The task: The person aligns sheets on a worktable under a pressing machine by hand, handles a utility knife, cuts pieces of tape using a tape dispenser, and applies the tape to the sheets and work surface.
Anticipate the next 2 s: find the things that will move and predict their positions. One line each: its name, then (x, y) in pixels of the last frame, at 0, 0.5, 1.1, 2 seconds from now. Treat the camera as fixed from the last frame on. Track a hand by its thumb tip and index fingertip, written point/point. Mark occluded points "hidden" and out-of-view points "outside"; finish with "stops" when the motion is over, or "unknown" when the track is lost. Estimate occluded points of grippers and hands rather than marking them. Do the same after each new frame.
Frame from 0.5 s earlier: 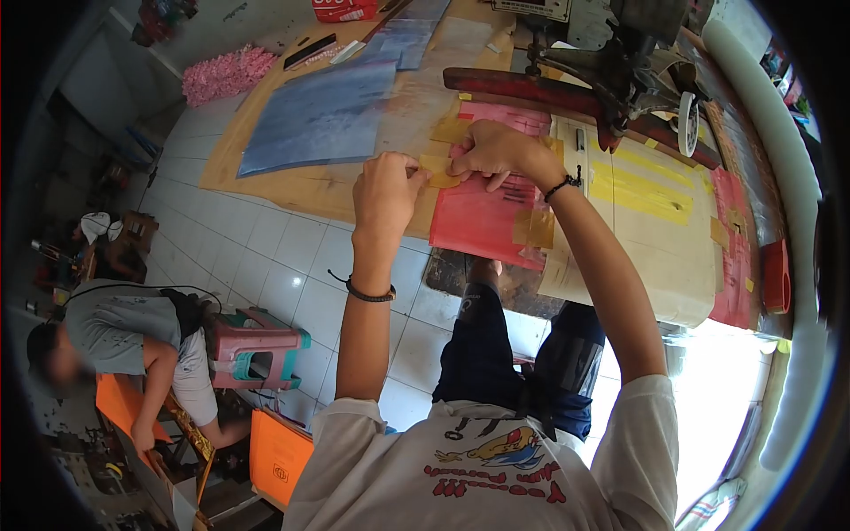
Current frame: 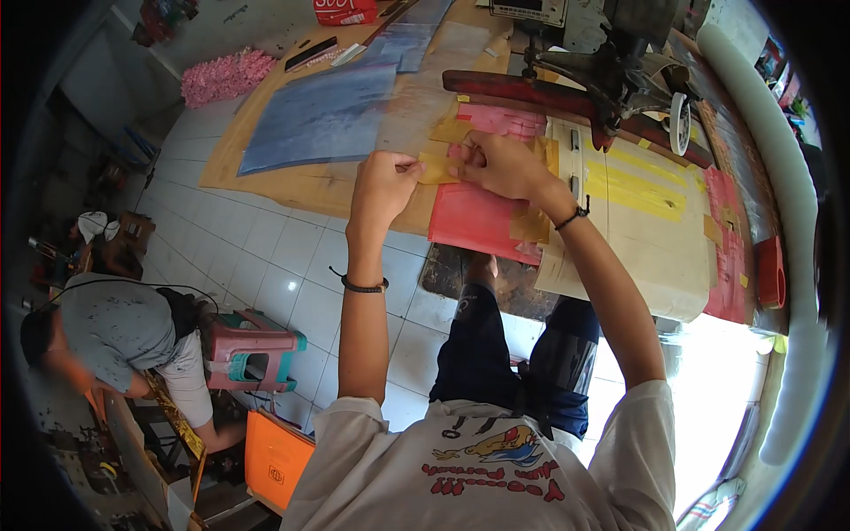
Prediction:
left hand: (422, 165)/(411, 164) (423, 162)/(403, 158) (418, 156)/(404, 152) (442, 191)/(432, 163)
right hand: (454, 174)/(468, 163) (444, 221)/(444, 163) (442, 210)/(459, 150) (443, 216)/(475, 148)

